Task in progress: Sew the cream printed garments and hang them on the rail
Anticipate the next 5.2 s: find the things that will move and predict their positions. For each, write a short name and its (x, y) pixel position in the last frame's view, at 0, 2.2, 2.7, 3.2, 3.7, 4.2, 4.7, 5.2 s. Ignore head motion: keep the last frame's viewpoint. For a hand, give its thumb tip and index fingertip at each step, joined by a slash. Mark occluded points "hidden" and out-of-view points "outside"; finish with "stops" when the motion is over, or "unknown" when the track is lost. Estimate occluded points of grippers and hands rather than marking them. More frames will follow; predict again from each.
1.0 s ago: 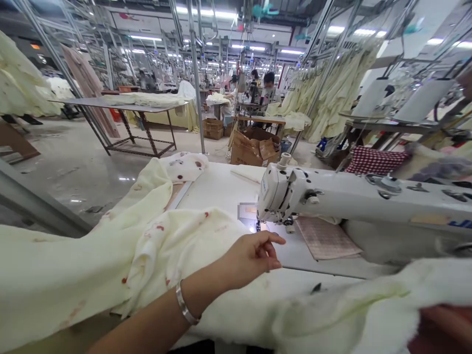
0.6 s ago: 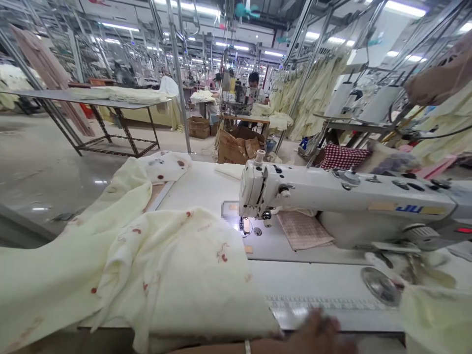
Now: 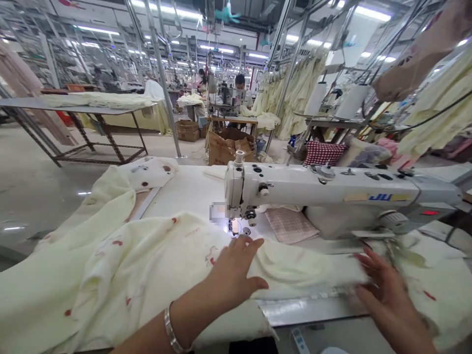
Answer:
cream printed fleece garment: (136, 275) (126, 281) (135, 268) (141, 268) (147, 263) (150, 230) (148, 228) (145, 244)
left hand: (270, 276)/(265, 240) (231, 253)/(228, 242) (232, 248)/(230, 231) (235, 271)/(230, 256) (227, 258)/(228, 242) (222, 227)/(225, 214) (221, 221)/(221, 220) (225, 240)/(225, 236)

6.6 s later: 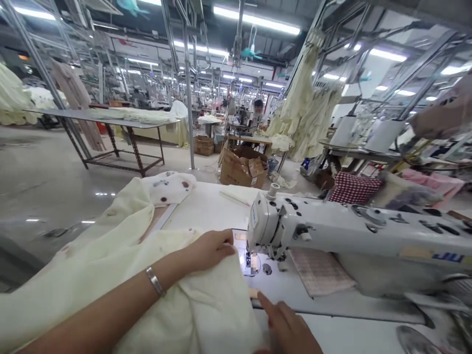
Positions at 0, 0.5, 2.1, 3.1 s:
cream printed fleece garment: (155, 280) (124, 305) (153, 273) (143, 283)
left hand: (233, 248)/(231, 249) (245, 286)/(245, 271) (242, 284)/(243, 259) (236, 252)/(234, 245)
right hand: (256, 349)/(259, 298) outside/(270, 347) (268, 329)/(259, 327) (270, 329)/(271, 324)

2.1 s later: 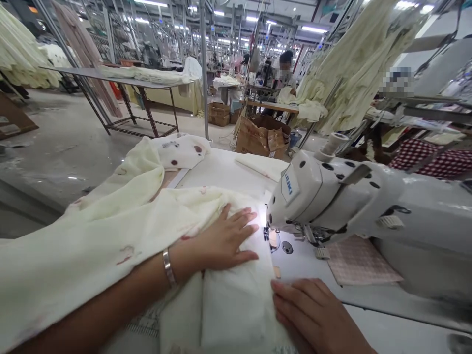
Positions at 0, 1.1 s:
cream printed fleece garment: (159, 236) (149, 245)
left hand: (258, 260)/(258, 233) (252, 225)/(250, 218)
right hand: (287, 313)/(276, 307) (289, 313)/(291, 307)

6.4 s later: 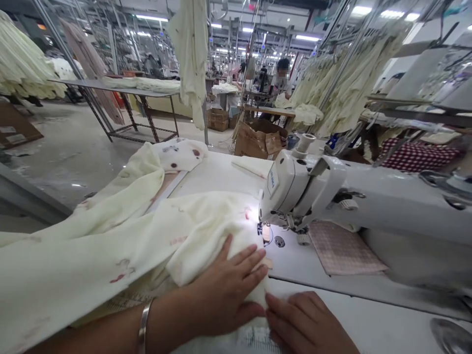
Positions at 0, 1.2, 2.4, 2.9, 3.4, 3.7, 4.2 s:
cream printed fleece garment: (159, 249) (145, 266) outside (132, 304) (145, 278) (141, 277) (139, 270)
left hand: (266, 316)/(272, 274) (255, 285)/(258, 273) outside (232, 242)/(234, 248) (246, 235)/(247, 238) (243, 226)/(246, 223) (258, 293)/(257, 271)

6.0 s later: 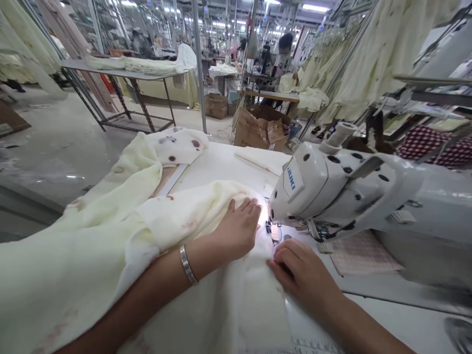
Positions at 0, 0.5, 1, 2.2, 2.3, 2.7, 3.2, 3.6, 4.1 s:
cream printed fleece garment: (159, 246) (164, 218) (151, 240) (156, 239) (158, 240) (158, 240) (157, 241) (154, 242) (159, 225)
left hand: (256, 224)/(262, 210) (260, 227)/(260, 216) (256, 283)/(256, 257) (271, 286)/(271, 276) (272, 287)/(272, 279) (266, 272)/(268, 274) (256, 284)/(263, 268) (263, 265)/(264, 255) (262, 241)/(264, 233)
right hand: (274, 260)/(280, 269) (279, 272)/(268, 262) (278, 274)/(271, 275) (285, 282)/(283, 290) (287, 280)/(282, 286) (287, 281)/(284, 288) (279, 287)/(281, 296) (273, 281)/(269, 279) (279, 253)/(272, 248)

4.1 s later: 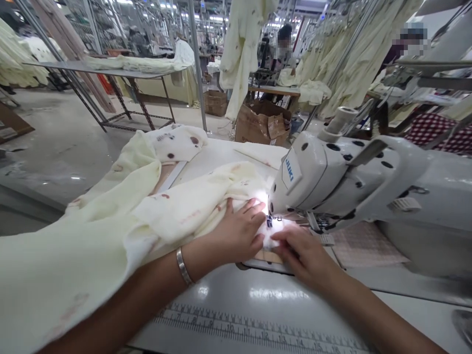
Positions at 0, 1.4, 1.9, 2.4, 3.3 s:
cream printed fleece garment: (159, 221) (154, 222) (158, 221) (158, 250) (154, 244)
left hand: (262, 235)/(265, 228) (264, 243)/(263, 248) (269, 226)/(262, 230) (259, 289)/(249, 256) (231, 232)/(236, 227)
right hand: (280, 247)/(272, 241) (300, 224)/(286, 234) (285, 232)/(280, 225) (301, 241)/(293, 239) (289, 242)/(287, 247)

